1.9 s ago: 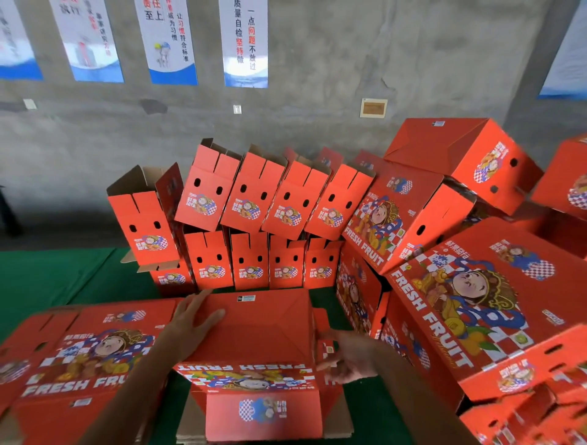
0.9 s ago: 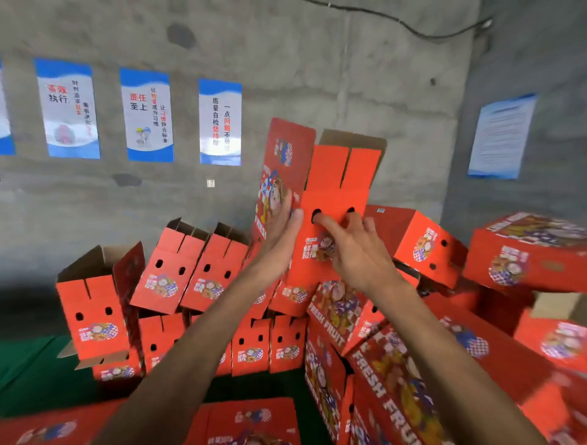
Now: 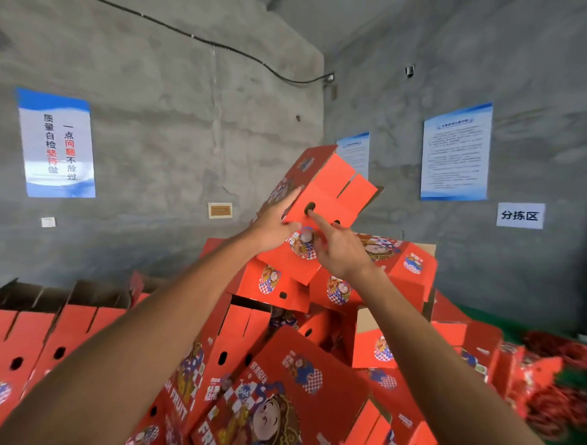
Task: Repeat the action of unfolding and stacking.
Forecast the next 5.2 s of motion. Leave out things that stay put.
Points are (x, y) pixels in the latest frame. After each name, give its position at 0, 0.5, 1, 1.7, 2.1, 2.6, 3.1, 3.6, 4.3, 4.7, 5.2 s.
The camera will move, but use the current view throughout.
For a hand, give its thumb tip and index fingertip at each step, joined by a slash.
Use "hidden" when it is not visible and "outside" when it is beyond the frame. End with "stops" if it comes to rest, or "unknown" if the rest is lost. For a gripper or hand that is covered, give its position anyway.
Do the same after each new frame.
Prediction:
red cardboard fruit box: (312, 211) (314, 215) (305, 234) stops
left hand: (297, 227)/(300, 189) (260, 246)/(259, 209) (180, 273)/(182, 236) outside outside outside outside unknown
right hand: (319, 239)/(312, 207) (297, 245)/(304, 228) (217, 284)/(226, 261) outside outside outside outside outside outside outside outside

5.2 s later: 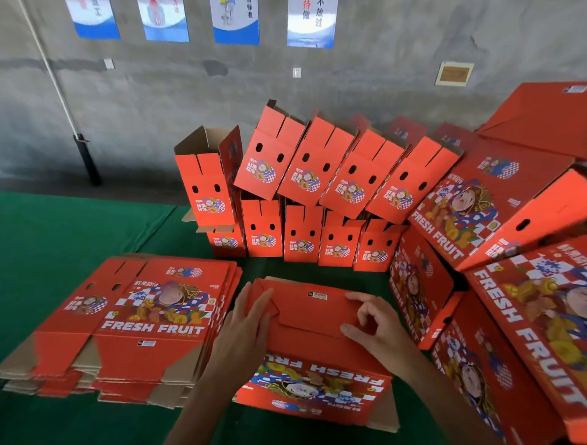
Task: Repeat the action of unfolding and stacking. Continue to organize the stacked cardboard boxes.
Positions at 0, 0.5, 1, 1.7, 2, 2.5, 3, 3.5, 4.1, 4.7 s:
red cardboard fruit box: (312, 350) (315, 349) (310, 352) (298, 351) (287, 336) (372, 158) outside outside outside hidden
left hand: (268, 312)/(269, 285) (303, 320)/(276, 269) (323, 329)/(331, 319) (301, 323)/(311, 299) (302, 295)/(303, 259) (371, 182)/(361, 125) outside outside outside (345, 269)/(347, 238)
right hand: (344, 327)/(359, 323) (376, 297)/(377, 294) (376, 344)/(363, 383) (364, 351)/(364, 376) (358, 319)/(351, 311) (388, 198)/(371, 162) outside outside outside (372, 288)/(371, 276)

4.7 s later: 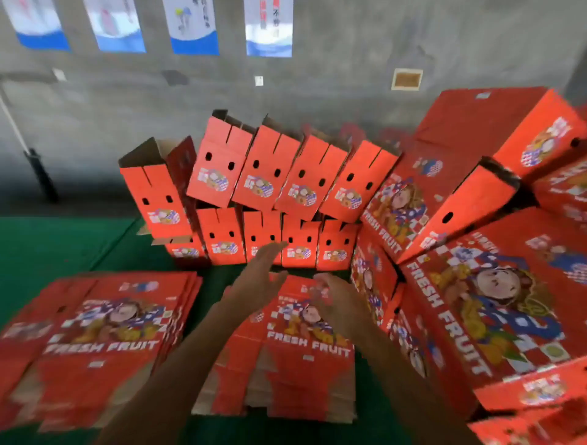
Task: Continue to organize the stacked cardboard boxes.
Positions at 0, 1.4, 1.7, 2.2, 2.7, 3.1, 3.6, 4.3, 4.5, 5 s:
red cardboard fruit box: (286, 344) (268, 321) (262, 328) (222, 384) (197, 402) (165, 376) (168, 339) (182, 326) (187, 323) (199, 311)
left hand: (285, 272)/(286, 243) (250, 347)/(228, 354) (232, 317)/(227, 318) (183, 286)/(169, 267) (141, 309)/(148, 299) (204, 305)/(176, 289) (205, 318)/(202, 283) (212, 316)/(221, 297) (210, 310)/(211, 291) (206, 290)/(198, 279)
right hand: (311, 289)/(312, 278) (296, 358)/(299, 347) (310, 307)/(314, 308) (297, 262)/(302, 262) (321, 305)/(315, 294) (313, 286)/(309, 276) (278, 308)/(271, 270) (266, 283)/(260, 279) (268, 295)/(267, 273) (258, 305)/(263, 273)

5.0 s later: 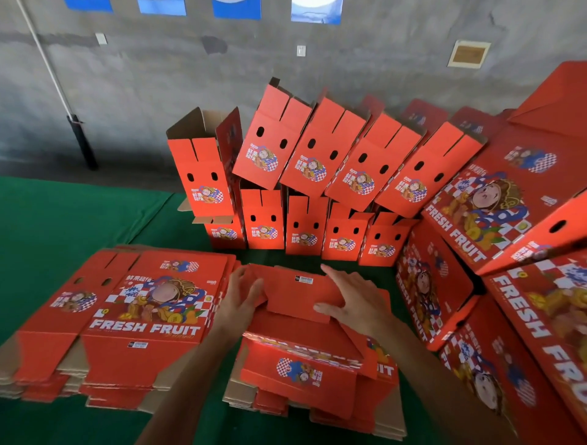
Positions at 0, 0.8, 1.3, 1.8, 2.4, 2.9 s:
red cardboard fruit box: (303, 335) (326, 343) (319, 357) (307, 261) outside outside
left hand: (261, 280)/(250, 266) (297, 296)/(272, 276) (277, 322)/(255, 293) (241, 252)/(224, 218) outside outside
right hand: (316, 303)/(321, 266) (393, 327)/(375, 368) (380, 354)/(374, 355) (392, 289)/(388, 249) outside unknown

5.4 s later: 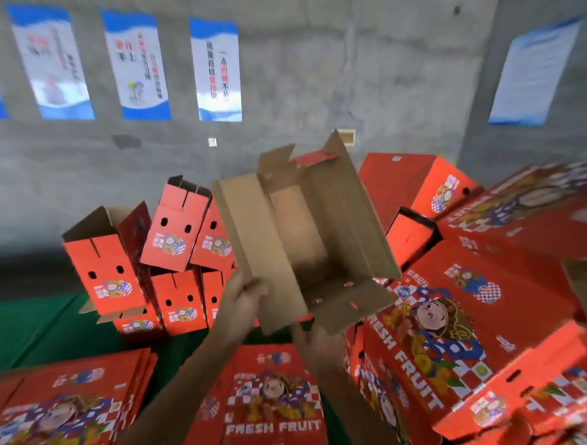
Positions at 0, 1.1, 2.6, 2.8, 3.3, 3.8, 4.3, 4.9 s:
red cardboard fruit box: (303, 239) outside hidden hidden hidden hidden hidden hidden
red cardboard fruit box: (264, 396) hidden (247, 417) (253, 419) (256, 426) (251, 357) (238, 404) (240, 406)
left hand: (268, 289)/(279, 269) (524, 99)/(511, 130) outside/(197, 442) outside outside (155, 322)/(155, 323) (150, 365)/(169, 356) (186, 380)/(168, 357)
right hand: (295, 314)/(312, 320) (493, 181)/(513, 156) outside/(282, 432) outside outside (290, 300)/(295, 301) (279, 311)/(279, 313) (303, 312)/(305, 322)

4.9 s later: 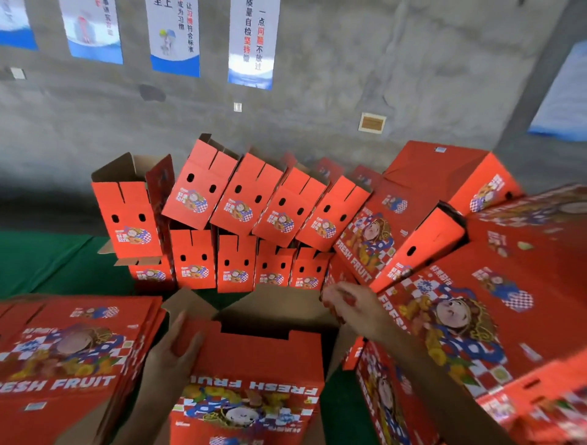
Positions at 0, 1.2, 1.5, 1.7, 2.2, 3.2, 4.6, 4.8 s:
red cardboard fruit box: (252, 367) (280, 368) (276, 377) (279, 375) (279, 377) (313, 180) (380, 144) (380, 144)
left hand: (202, 334)/(186, 310) (245, 337)/(256, 327) (240, 322)/(236, 296) (257, 333)/(260, 316) (249, 329)/(245, 305) (256, 170)/(249, 164) (259, 298)/(262, 282) (239, 359)/(237, 343)
right hand: (326, 289)/(324, 299) (304, 319)/(320, 295) (310, 335)/(304, 321) (300, 345)/(305, 314) (353, 333)/(342, 350) (331, 224)/(328, 188) (311, 300)/(315, 281) (292, 365)/(298, 342)

